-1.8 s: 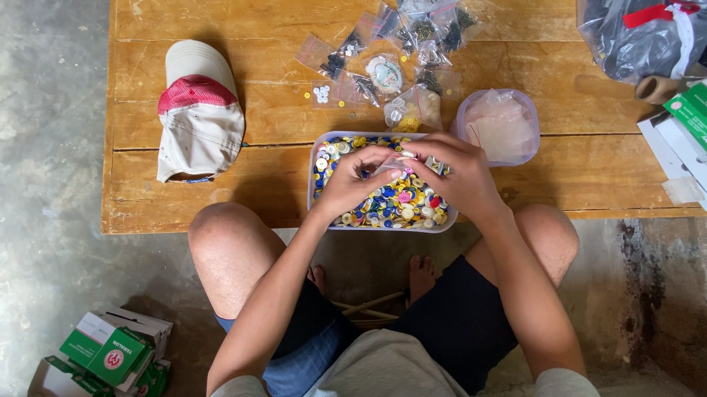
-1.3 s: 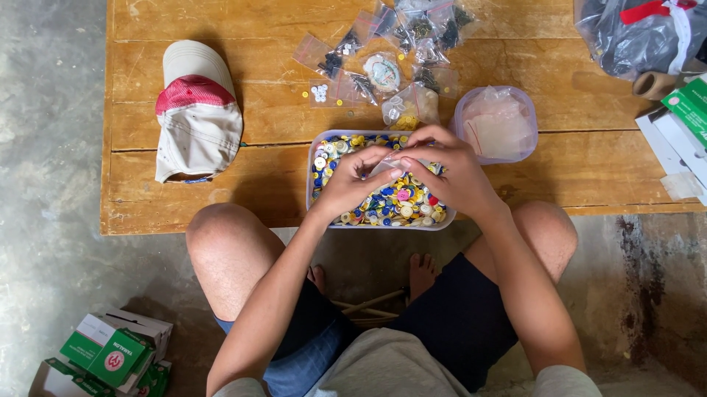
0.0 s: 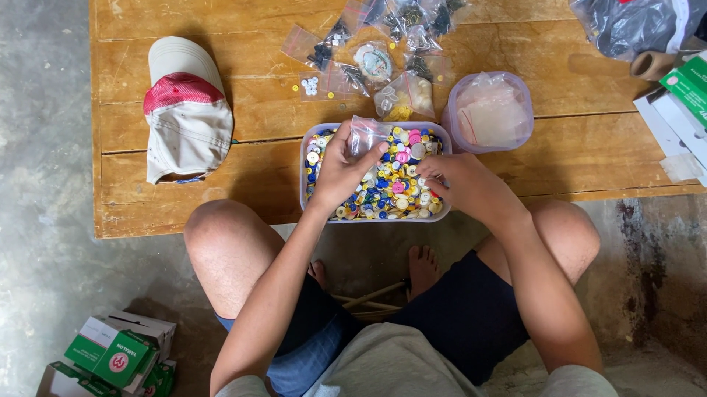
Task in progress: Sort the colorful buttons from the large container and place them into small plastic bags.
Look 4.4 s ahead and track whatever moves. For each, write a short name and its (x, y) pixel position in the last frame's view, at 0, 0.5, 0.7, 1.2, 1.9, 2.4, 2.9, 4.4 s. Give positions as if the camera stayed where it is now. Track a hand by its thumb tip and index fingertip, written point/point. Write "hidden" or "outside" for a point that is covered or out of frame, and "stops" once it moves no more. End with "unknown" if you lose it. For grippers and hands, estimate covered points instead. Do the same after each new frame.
small clear zip bag: (366, 138) (366, 138) (365, 137) (366, 137) (365, 138) (365, 139) (366, 138) (383, 159)
cream white button: hidden hidden hidden hidden hidden hidden (424, 198) (397, 150)
left hand: (386, 146)/(375, 127) (385, 146)/(376, 128) (385, 146)/(376, 127) (384, 145)/(376, 129) (386, 147)/(377, 129) (385, 147)/(376, 129) (386, 147)/(379, 130) (400, 166)/(403, 144)
right hand: (425, 183)/(420, 176) (426, 173)/(420, 166) (425, 174)/(418, 166) (420, 178)/(414, 171) (429, 173)/(420, 166) (434, 189)/(420, 191) (425, 205)/(423, 195) (405, 151)/(394, 135)

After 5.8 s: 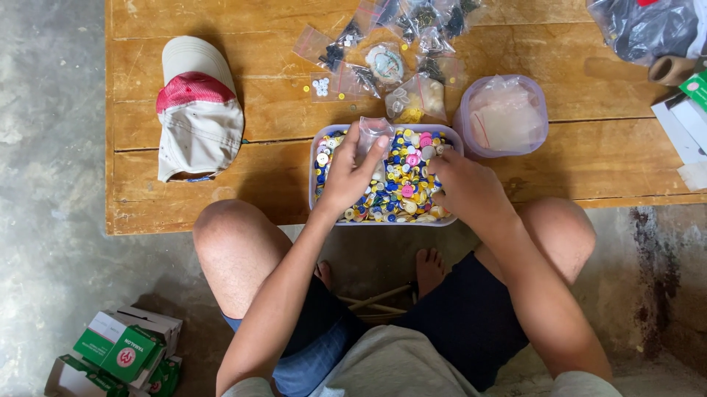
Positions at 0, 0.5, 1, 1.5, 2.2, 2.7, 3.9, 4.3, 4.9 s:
small clear zip bag: (373, 141) (399, 176) (415, 197) (380, 154) (373, 148) (385, 160) (353, 130) (364, 147) (374, 153)
cream white button: hidden hidden hidden (426, 151) (408, 150) hidden hidden hidden hidden
left hand: (384, 138)/(384, 125) (415, 194)/(412, 173) (407, 199)/(423, 192) (401, 157)/(403, 148) (399, 150)/(396, 137) (406, 166)/(404, 147) (358, 120)/(361, 126) (369, 132)/(377, 126) (395, 156)/(394, 138)
right hand: (437, 196)/(434, 173) (439, 167)/(434, 152) (439, 165)/(435, 145) (430, 156)/(427, 138) (408, 156)/(406, 144) (400, 158)/(388, 150) (401, 193)/(398, 190) (399, 163)/(394, 157) (415, 140)/(412, 134)

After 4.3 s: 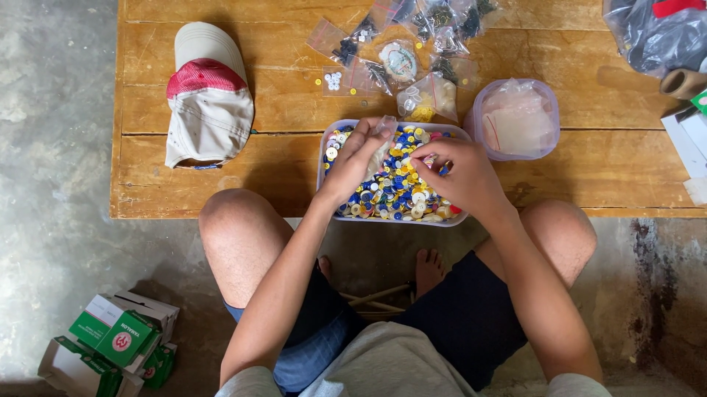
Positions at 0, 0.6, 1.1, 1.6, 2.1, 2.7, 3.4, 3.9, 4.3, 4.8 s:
small clear zip bag: (379, 146) (390, 151) (372, 130) (363, 123) (367, 123) (363, 123) (377, 131) (398, 144) (362, 126) (347, 124)
left hand: (386, 131)/(393, 124) (412, 156)/(411, 138) (362, 108)/(375, 106) (379, 121)/(364, 107) (385, 121)/(370, 111) (379, 120)/(363, 110) (397, 137)/(383, 121) (410, 156)/(410, 133) (359, 107)/(353, 89) (340, 103)/(354, 97)
right hand: (413, 163)/(409, 157) (432, 141)/(429, 135) (398, 170)/(391, 167) (378, 200)/(379, 189) (378, 193)/(378, 190) (380, 192)/(377, 187) (422, 151)/(427, 143) (421, 140)/(421, 134) (398, 174)/(402, 153) (378, 182)/(374, 162)

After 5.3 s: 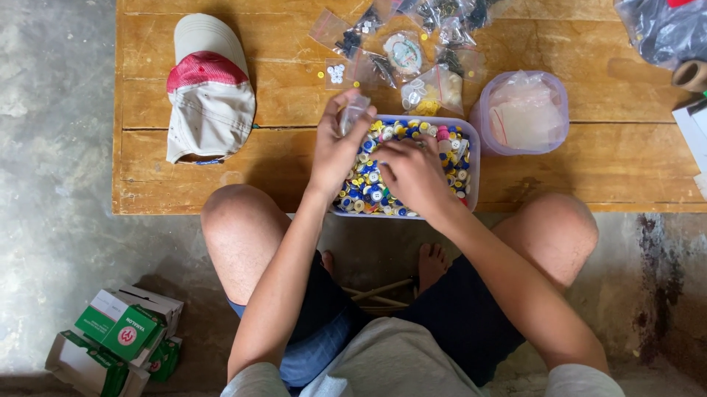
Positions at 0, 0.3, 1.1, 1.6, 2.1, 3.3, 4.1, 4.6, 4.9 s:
small clear zip bag: (353, 116) (361, 138) (364, 141) (366, 137) (373, 138) (377, 133) (397, 148) (358, 123) (356, 131)
cream white button: hidden hidden (424, 137) (426, 145) (426, 134) (420, 125) (404, 146) hidden hidden
left hand: (372, 109)/(359, 90) (373, 154)/(364, 132) (382, 153)/(375, 129) (386, 153)/(384, 126) (403, 156)/(394, 125) (408, 137)/(396, 115) (417, 158)/(413, 125) (369, 109)/(372, 98) (378, 131)/(372, 117)
right hand: (381, 166)/(373, 162) (419, 147)/(406, 132) (423, 142)/(415, 127) (422, 150)/(414, 133) (428, 133)/(425, 142) (417, 136)/(423, 119) (402, 157)/(403, 129) (429, 170)/(426, 159) (428, 170)/(427, 165)

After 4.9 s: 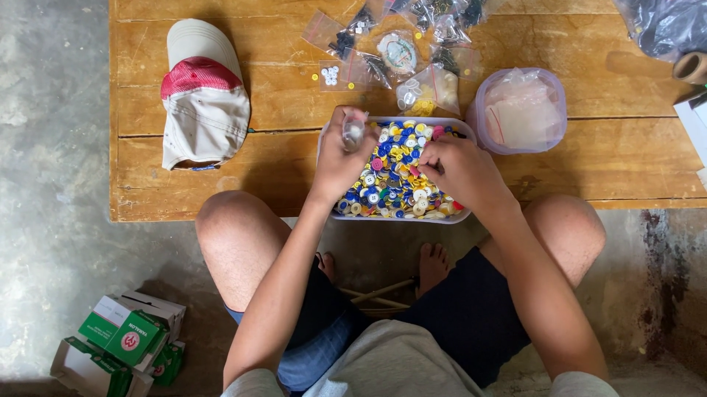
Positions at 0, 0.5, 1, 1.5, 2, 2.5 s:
small clear zip bag: (352, 132) (362, 166) (358, 152) (365, 144) (358, 139) (353, 134)
cream white button: hidden hidden hidden (386, 157) (398, 146) (393, 143)
left hand: (374, 131)/(368, 118) (367, 195)/(372, 154) (369, 167)/(368, 150) (383, 154)/(375, 144) (394, 147)/(382, 143) (393, 143)/(379, 143)
right hand: (426, 169)/(425, 164) (417, 167)/(414, 160) (417, 157)/(414, 155) (414, 153)/(413, 149) (405, 152)/(403, 149) (408, 147)/(404, 123)

